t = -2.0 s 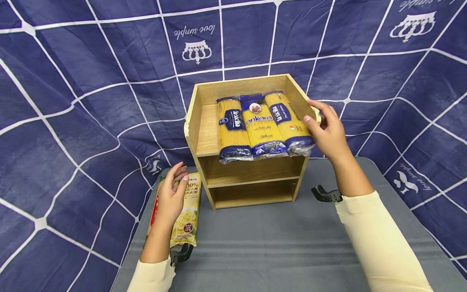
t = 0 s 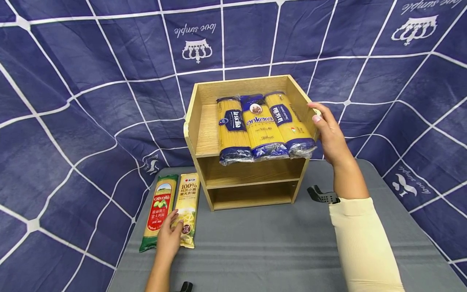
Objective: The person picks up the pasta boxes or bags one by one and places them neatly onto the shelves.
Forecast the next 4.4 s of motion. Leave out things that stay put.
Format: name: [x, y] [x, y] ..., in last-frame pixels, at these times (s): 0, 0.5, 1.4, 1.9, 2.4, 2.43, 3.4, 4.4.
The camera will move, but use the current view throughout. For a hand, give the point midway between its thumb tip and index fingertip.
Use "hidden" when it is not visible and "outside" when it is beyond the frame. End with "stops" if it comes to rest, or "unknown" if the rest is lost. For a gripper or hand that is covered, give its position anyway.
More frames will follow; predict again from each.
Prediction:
left hand: [174, 218] [170, 220] [174, 225] [174, 226] [181, 232] [181, 232] [183, 231] [185, 230]

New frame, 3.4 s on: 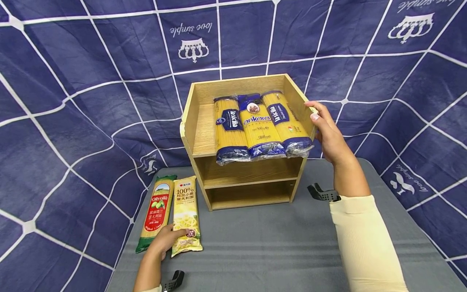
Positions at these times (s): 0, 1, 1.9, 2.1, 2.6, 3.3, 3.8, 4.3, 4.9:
left hand: [181, 231] [183, 230] [184, 231] [184, 232] [183, 230] [181, 231] [180, 234] [179, 237] [178, 242]

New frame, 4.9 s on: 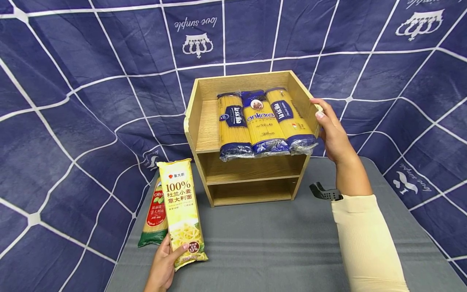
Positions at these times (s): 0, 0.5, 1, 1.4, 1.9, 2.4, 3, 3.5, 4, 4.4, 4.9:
pale yellow pasta bag: [182, 212] [181, 213] [184, 214] [190, 215] [200, 214] [208, 212] [212, 209] [214, 207] [217, 205] [218, 202] [219, 199]
left hand: [180, 237] [180, 239] [182, 242] [186, 244] [193, 244] [197, 243] [202, 237] [206, 233] [209, 229] [212, 226] [213, 223]

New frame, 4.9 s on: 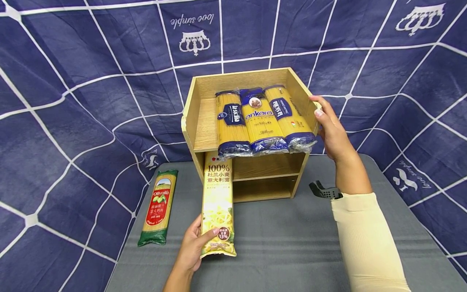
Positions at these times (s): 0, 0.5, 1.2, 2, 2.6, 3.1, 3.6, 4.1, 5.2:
pale yellow pasta bag: [218, 198] [218, 195] [218, 191] [218, 186] [218, 182] [219, 178] [218, 173] stops
left hand: [212, 222] [212, 219] [211, 212] [210, 205] [211, 200] [211, 195] [211, 191] [211, 192] [208, 198]

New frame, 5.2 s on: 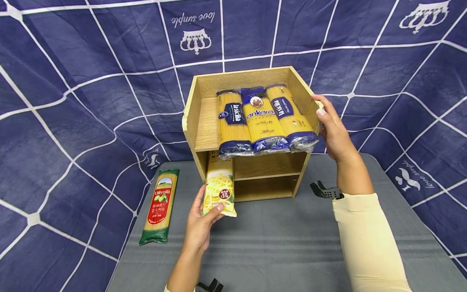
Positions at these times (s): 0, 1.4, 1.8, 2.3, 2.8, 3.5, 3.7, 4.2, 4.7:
pale yellow pasta bag: [220, 172] [220, 162] stops
left hand: [209, 197] [210, 184] [210, 183] [209, 181] [209, 181] [208, 185] [207, 187] [199, 194] [180, 202]

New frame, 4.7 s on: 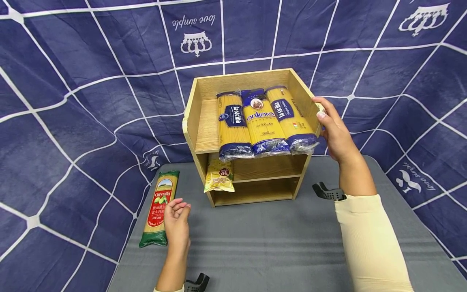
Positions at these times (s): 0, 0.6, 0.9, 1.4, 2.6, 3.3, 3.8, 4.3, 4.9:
green and red Olivoila spaghetti bag: [160, 207] [160, 207] [160, 207] [160, 207] [160, 206] [161, 207] [162, 209] [164, 212] [166, 215]
left hand: [180, 204] [166, 210] [163, 212] [154, 217] [141, 230] [147, 233] [153, 239] [156, 241] [158, 239]

